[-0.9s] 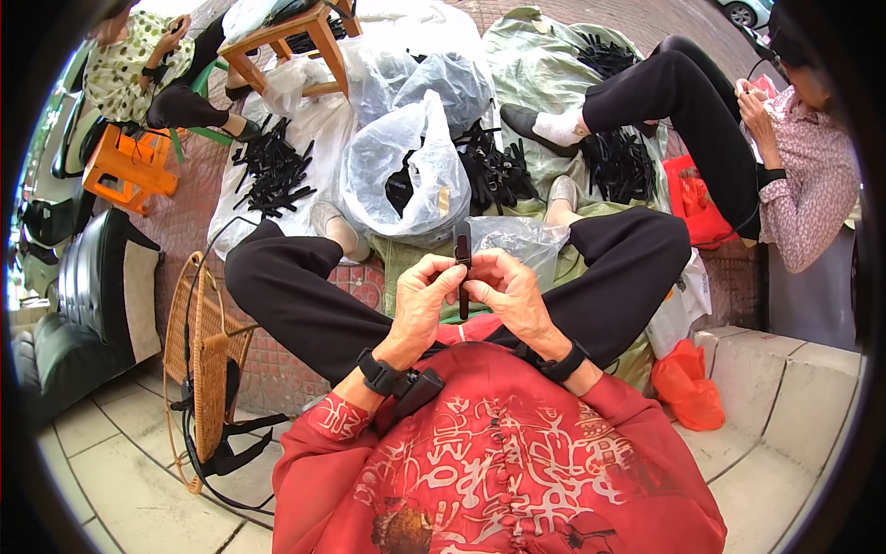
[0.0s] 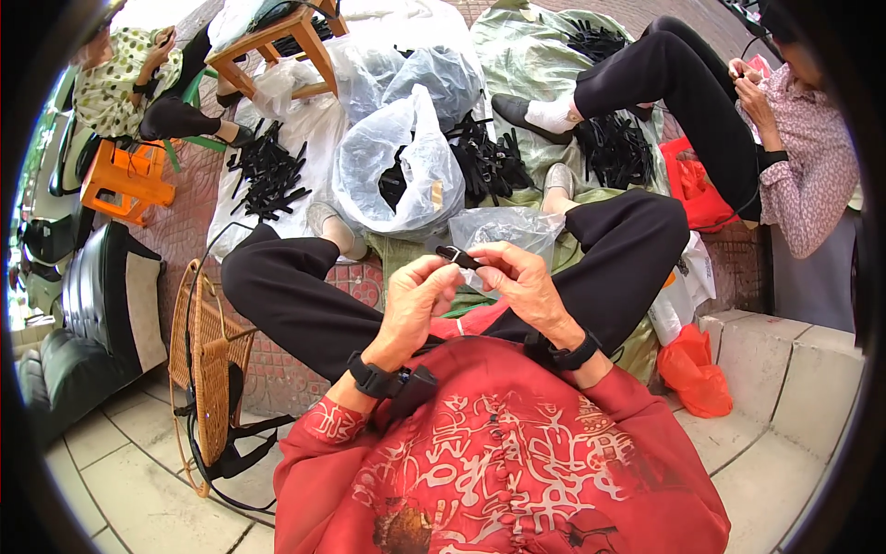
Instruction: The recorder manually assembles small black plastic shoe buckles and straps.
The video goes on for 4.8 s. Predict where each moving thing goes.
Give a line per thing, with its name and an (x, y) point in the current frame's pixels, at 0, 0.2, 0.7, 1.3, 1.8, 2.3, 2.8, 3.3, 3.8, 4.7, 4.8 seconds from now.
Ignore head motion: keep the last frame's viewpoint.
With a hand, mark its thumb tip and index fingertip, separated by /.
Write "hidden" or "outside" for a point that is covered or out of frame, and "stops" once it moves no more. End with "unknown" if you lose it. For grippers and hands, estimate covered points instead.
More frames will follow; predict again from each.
black shoe strap: (462, 259) (453, 261) (462, 290) (469, 335) (506, 285) (473, 280) (472, 278) (473, 277) (482, 282) (524, 297) (524, 297)
small shoe buckle: (454, 255) (459, 264) (458, 289) (467, 333) (461, 321) (451, 268) (458, 268) (463, 266) (473, 268) (515, 287) (515, 287)
left hand: (451, 267)/(456, 265) (411, 244)/(415, 238) (437, 275)/(450, 277) (460, 331)/(459, 326) (454, 319)/(461, 310) (442, 270)/(447, 261) (449, 272)/(457, 263) (454, 267)/(464, 259) (465, 265)/(473, 262) (508, 285)/(514, 286) (509, 287)/(515, 286)
right hand: (479, 276)/(472, 252) (481, 275)/(471, 256) (482, 293)/(468, 277) (485, 324)/(481, 314) (518, 297)/(503, 288) (482, 289)/(480, 285) (481, 285)/(476, 281) (482, 285)/(478, 280) (492, 284)/(489, 283) (524, 305)/(516, 283) (524, 305)/(517, 284)

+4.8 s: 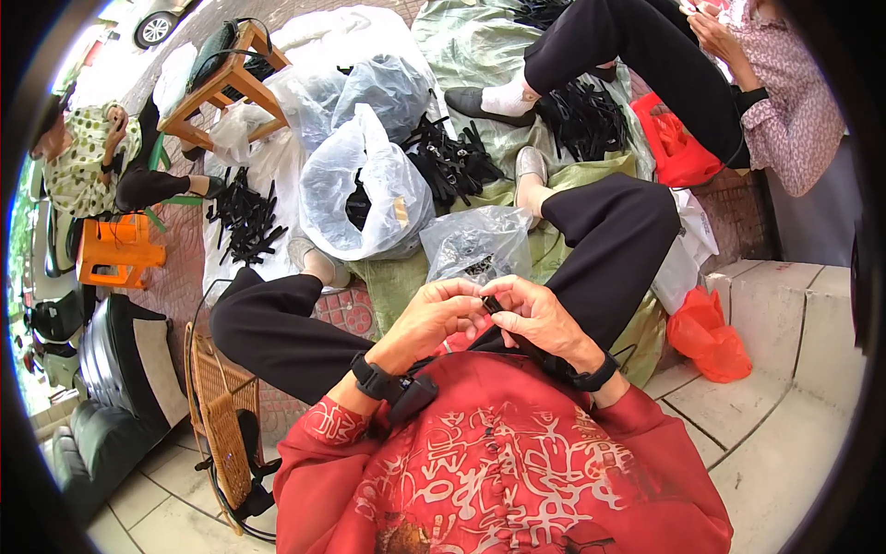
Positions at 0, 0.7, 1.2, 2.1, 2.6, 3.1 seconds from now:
black shoe strap: (494, 307) (519, 324) (543, 304) (450, 294) (443, 268) (443, 287)
left hand: (476, 300)/(483, 297) (494, 302)/(497, 299) (465, 250)/(469, 263) (442, 287)/(436, 261) (442, 295)/(436, 268) (439, 303)/(432, 285)
right hand: (495, 316)/(484, 295) (506, 308)/(502, 296) (536, 283)/(537, 274) (454, 282)/(449, 268) (458, 286)/(454, 276) (461, 291)/(462, 289)

